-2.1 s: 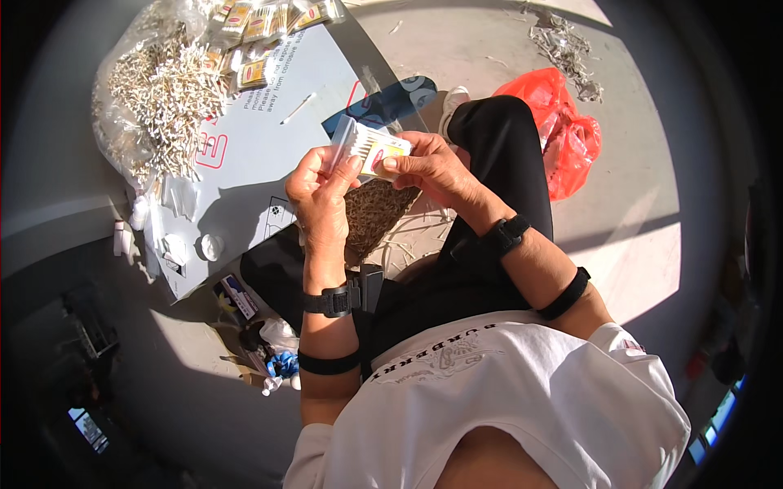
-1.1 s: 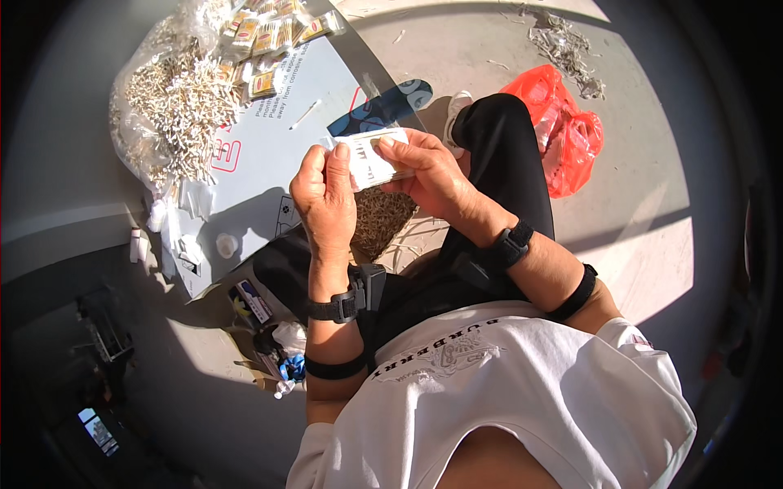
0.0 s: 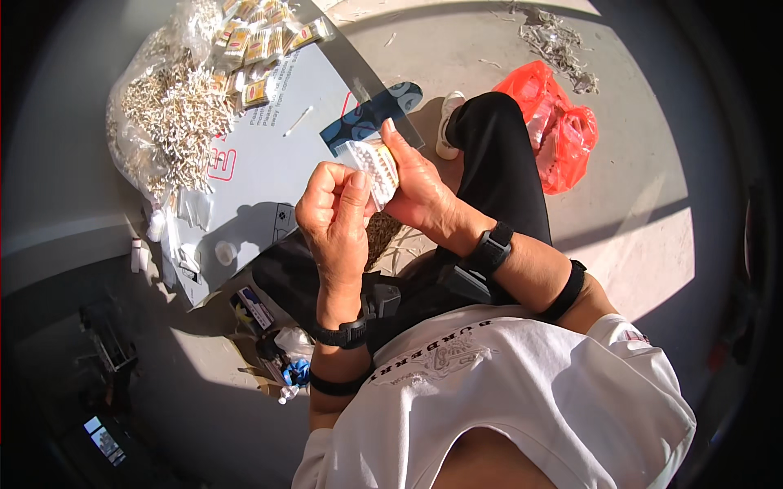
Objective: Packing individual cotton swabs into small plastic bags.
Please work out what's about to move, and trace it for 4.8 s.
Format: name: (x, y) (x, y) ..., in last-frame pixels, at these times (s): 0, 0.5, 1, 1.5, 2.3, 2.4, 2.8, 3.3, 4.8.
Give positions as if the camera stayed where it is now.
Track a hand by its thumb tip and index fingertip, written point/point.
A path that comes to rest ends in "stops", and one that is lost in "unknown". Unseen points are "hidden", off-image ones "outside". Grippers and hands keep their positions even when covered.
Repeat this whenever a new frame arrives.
small plastic bag of cotton swabs: (374, 170) (374, 170) (372, 163) (355, 171) (365, 176) (364, 178) (365, 173) (366, 170) (366, 189)
left hand: (357, 171)/(359, 189) (354, 178)/(355, 195) (406, 173)/(358, 153) (352, 179)/(341, 161) (365, 186)/(348, 164) (364, 188)/(346, 164) (356, 189)/(347, 162) (359, 186)/(353, 162) (377, 202)/(363, 176)
right hand: (388, 118)/(357, 146) (394, 115)/(361, 140) (392, 125)/(352, 147) (394, 175)/(380, 152) (380, 183)/(370, 157) (381, 186)/(371, 160) (378, 184)/(372, 162) (375, 183)/(373, 158) (395, 213)/(395, 202)

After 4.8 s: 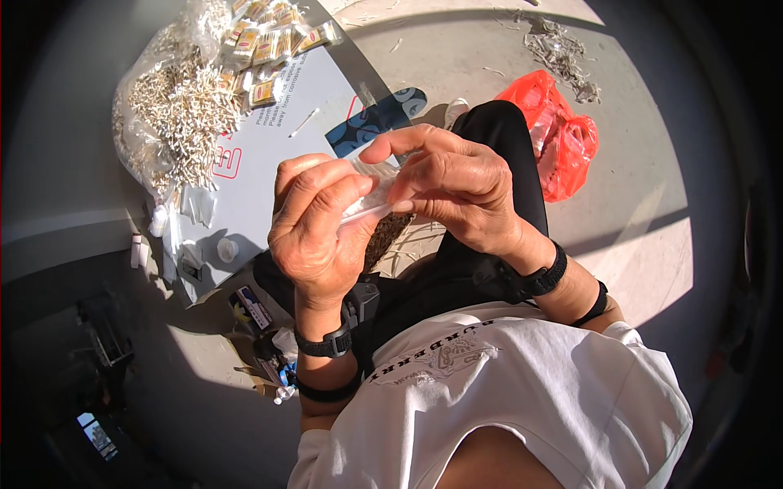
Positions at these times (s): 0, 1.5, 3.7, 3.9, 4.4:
small plastic bag of cotton swabs: (371, 189) (370, 197) (378, 177) stops
left hand: (381, 203)/(368, 177) (402, 201)/(381, 171) (380, 191)/(361, 171) stops
right hand: (398, 213)/(398, 202) (406, 199)/(402, 195) (388, 197)/(379, 169) (389, 191)/(383, 167) (377, 193)/(381, 166)

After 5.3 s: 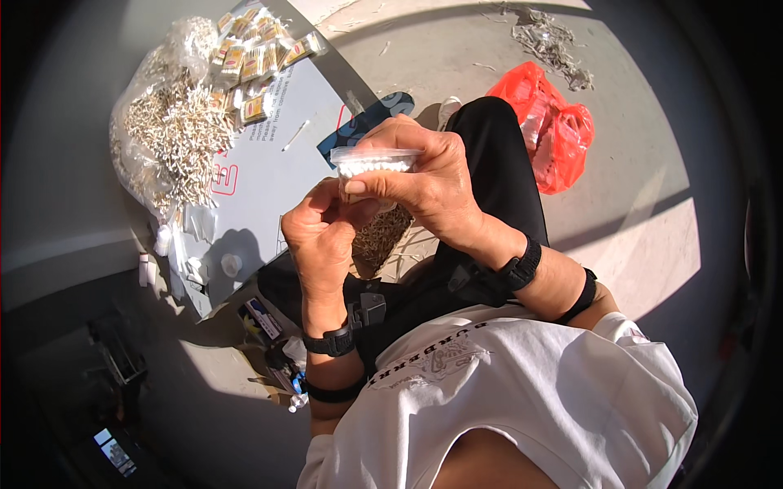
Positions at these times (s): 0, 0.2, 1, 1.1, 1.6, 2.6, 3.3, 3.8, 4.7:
small plastic bag of cotton swabs: (374, 166) (361, 187) (370, 207) (370, 204) (376, 181) (366, 178) (367, 179) (363, 169) (376, 197)
left hand: (371, 200)/(362, 183) (350, 196)/(344, 177) (351, 207)/(348, 180) (350, 209)/(348, 180) (354, 207)/(348, 185) (315, 172)/(340, 183) (329, 180)/(346, 185) (367, 182)/(350, 190) (401, 205)/(364, 180)
right hand: (352, 188)/(358, 166) (346, 215)/(347, 177) (367, 239)/(362, 187) (362, 237)/(361, 183) (359, 208)/(361, 160) (377, 145)/(370, 151) (375, 149)/(387, 171) (385, 167)/(375, 122) (387, 209)/(368, 184)

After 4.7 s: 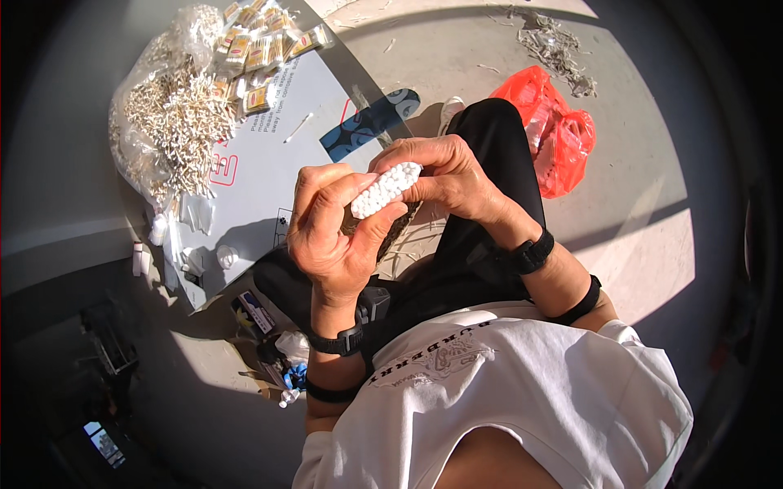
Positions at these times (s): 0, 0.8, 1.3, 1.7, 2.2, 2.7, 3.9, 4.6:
left hand: (410, 200)/(374, 173) (419, 194)/(388, 170) (425, 200)/(396, 167) (406, 203)/(379, 173) (388, 193)/(379, 157) (393, 198)/(362, 165) (396, 193)/(381, 158) (386, 192)/(358, 175)

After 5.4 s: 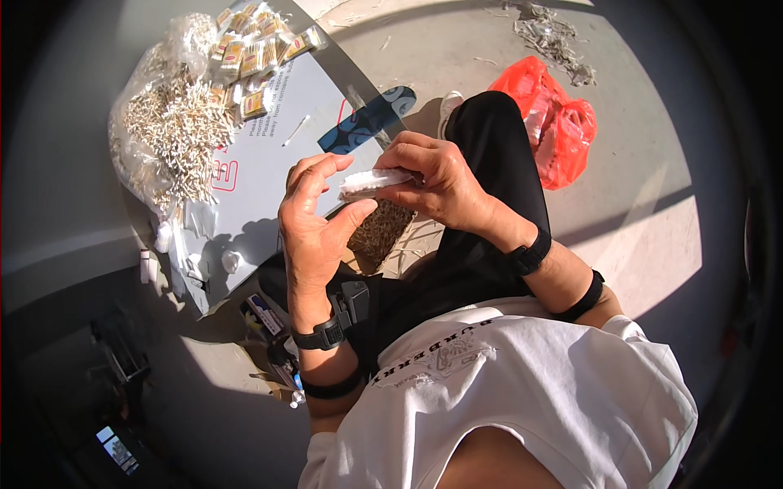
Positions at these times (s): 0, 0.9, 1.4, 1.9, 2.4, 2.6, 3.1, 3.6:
small plastic bag of cotton swabs: (374, 185) (361, 186) (362, 184) (363, 186) (360, 170) (350, 167) (312, 166) (315, 151)
left hand: (369, 199)/(342, 159) (372, 182)/(353, 169) (372, 180)/(354, 169) (375, 173)/(359, 163) (322, 168)/(331, 175) (324, 163)/(338, 168) (314, 164)/(325, 160) (305, 166)/(321, 146)
right hand: (386, 194)/(381, 170) (373, 209)/(368, 202) (374, 205)/(372, 198) (376, 208)/(375, 200) (369, 202)/(372, 169) (358, 211)/(359, 166) (317, 205)/(325, 150) (318, 162)/(313, 137)

